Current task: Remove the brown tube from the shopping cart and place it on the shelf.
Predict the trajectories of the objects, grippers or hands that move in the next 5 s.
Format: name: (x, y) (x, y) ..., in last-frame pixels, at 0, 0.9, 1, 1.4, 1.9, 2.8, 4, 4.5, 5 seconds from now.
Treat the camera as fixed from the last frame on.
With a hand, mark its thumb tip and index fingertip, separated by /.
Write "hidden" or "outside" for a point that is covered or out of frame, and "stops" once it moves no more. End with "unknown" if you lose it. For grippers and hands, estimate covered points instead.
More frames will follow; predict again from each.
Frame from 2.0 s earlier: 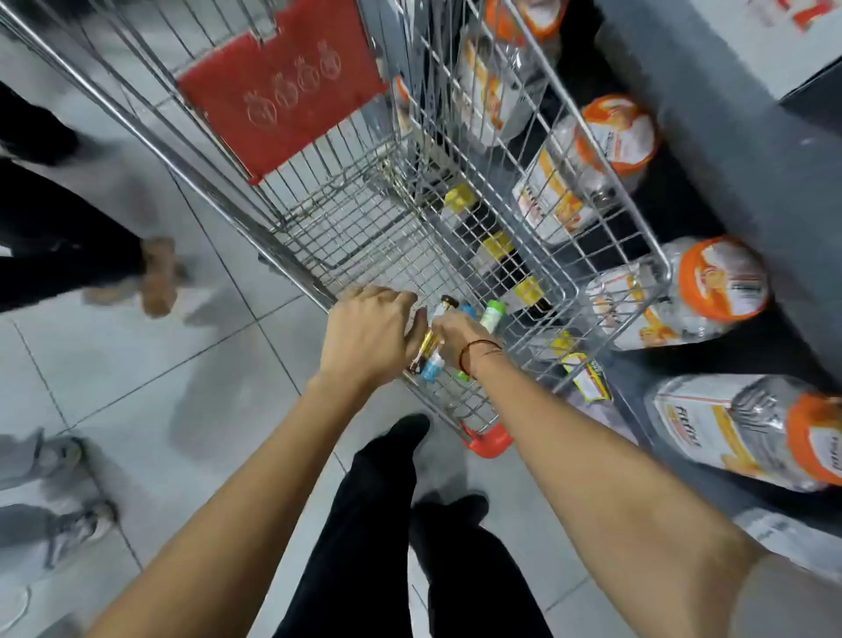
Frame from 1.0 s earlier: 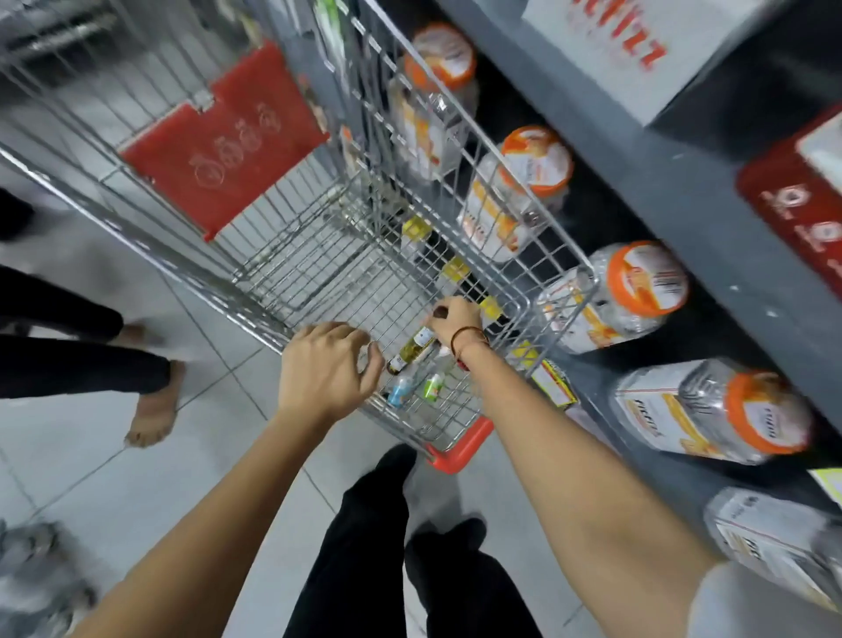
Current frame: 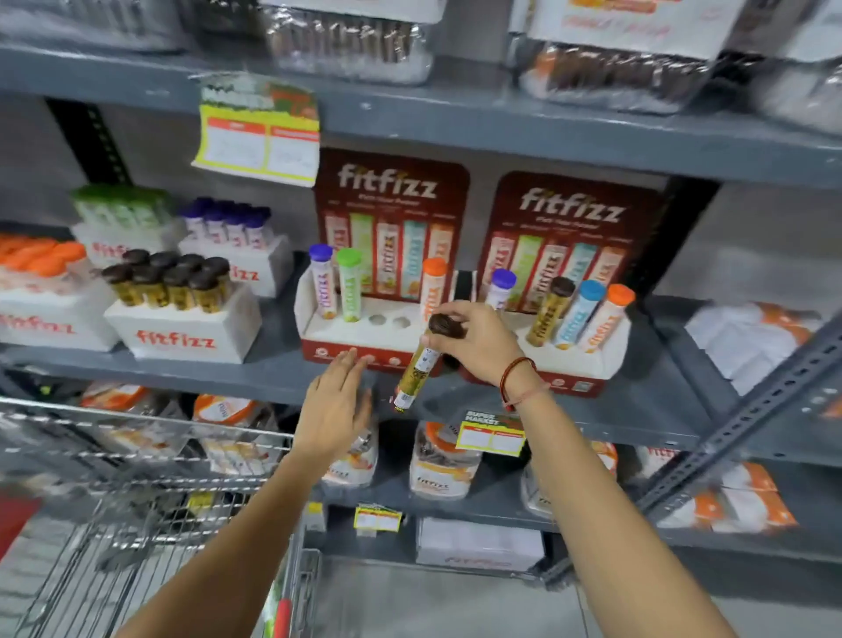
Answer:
brown tube with dark cap: (421, 364) (454, 343) (451, 346) (442, 332) (416, 316) (382, 284) stops
left hand: (367, 393)/(358, 369) (388, 412)/(381, 391) (389, 412)/(382, 389) (391, 412)/(383, 385) (387, 412)/(381, 384) (357, 408)/(353, 386) (356, 409)/(354, 384) (356, 408)/(353, 383) (269, 424)/(265, 407)
right hand: (420, 341)/(430, 318) (455, 314)/(457, 303) (456, 307)/(470, 310) (446, 310)/(438, 293) (406, 271)/(438, 270) (388, 258)/(396, 262) (362, 251)/(385, 257) (365, 248)/(386, 263) (295, 320)/(307, 328)

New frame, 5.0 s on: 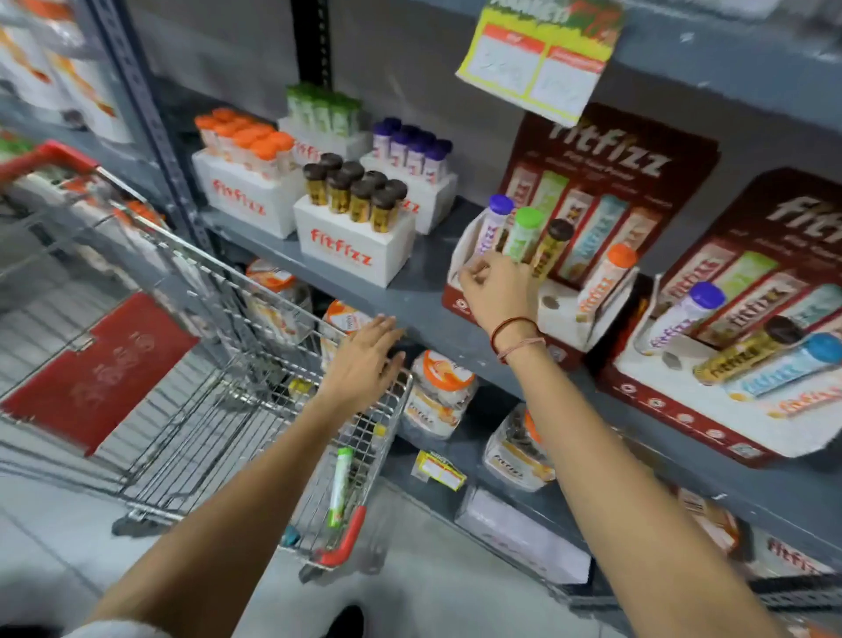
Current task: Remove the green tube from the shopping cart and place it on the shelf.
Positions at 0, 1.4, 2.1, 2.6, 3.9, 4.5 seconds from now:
green-capped tube: (339, 484) (333, 485) (438, 360) (662, 354) (740, 333) (739, 332)
left hand: (403, 353)/(399, 336) (239, 470)/(235, 461) (370, 394)/(371, 371) (505, 400)/(508, 375) (560, 435)/(589, 388) (557, 433)/(587, 389)
right hand: (463, 264)/(469, 276) (334, 448)/(341, 444) (450, 326)/(449, 301) (654, 320)/(675, 292) (753, 295)/(780, 297) (757, 295)/(787, 302)

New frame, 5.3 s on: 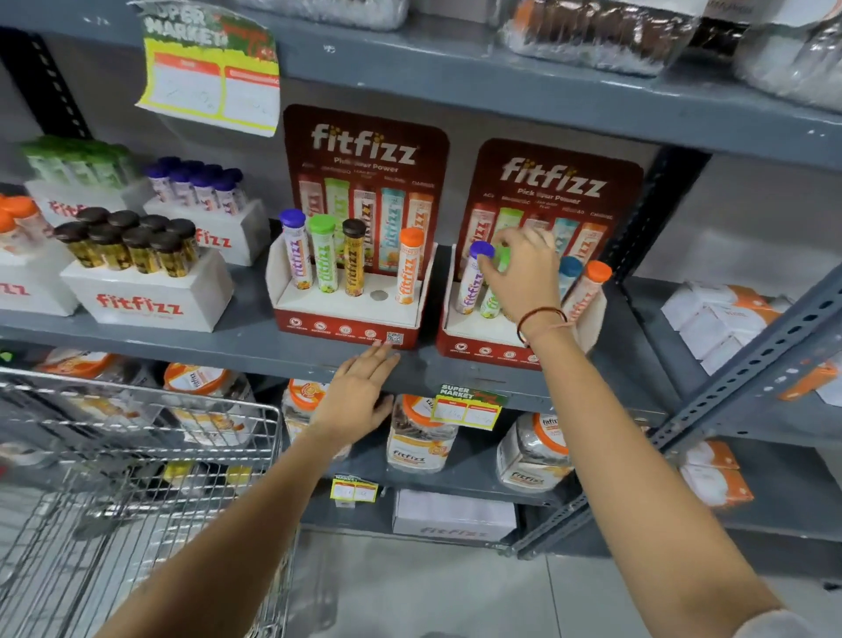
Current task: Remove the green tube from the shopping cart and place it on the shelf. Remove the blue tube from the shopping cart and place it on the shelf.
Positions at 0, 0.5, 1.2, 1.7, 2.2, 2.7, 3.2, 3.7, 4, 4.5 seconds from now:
blue-capped tube: (178, 629) (178, 629) (178, 629) (173, 624) (166, 543) (323, 365) (433, 338) (427, 343) (418, 338) (397, 279)
left hand: (390, 393)/(395, 349) (174, 495)/(173, 485) (42, 622)/outside (34, 622)/(43, 636) (43, 622)/outside (222, 416)/(225, 414) (376, 378)/(375, 363) (372, 389)/(375, 364) stops
right hand: (483, 252)/(495, 240) (250, 411)/(254, 399) (167, 633)/(180, 616) (142, 635)/(157, 607) (144, 556)/(156, 546) (296, 367)/(317, 370) (436, 335)/(430, 316) (409, 345)/(416, 324) (401, 336)/(411, 316) (380, 281)/(396, 267)

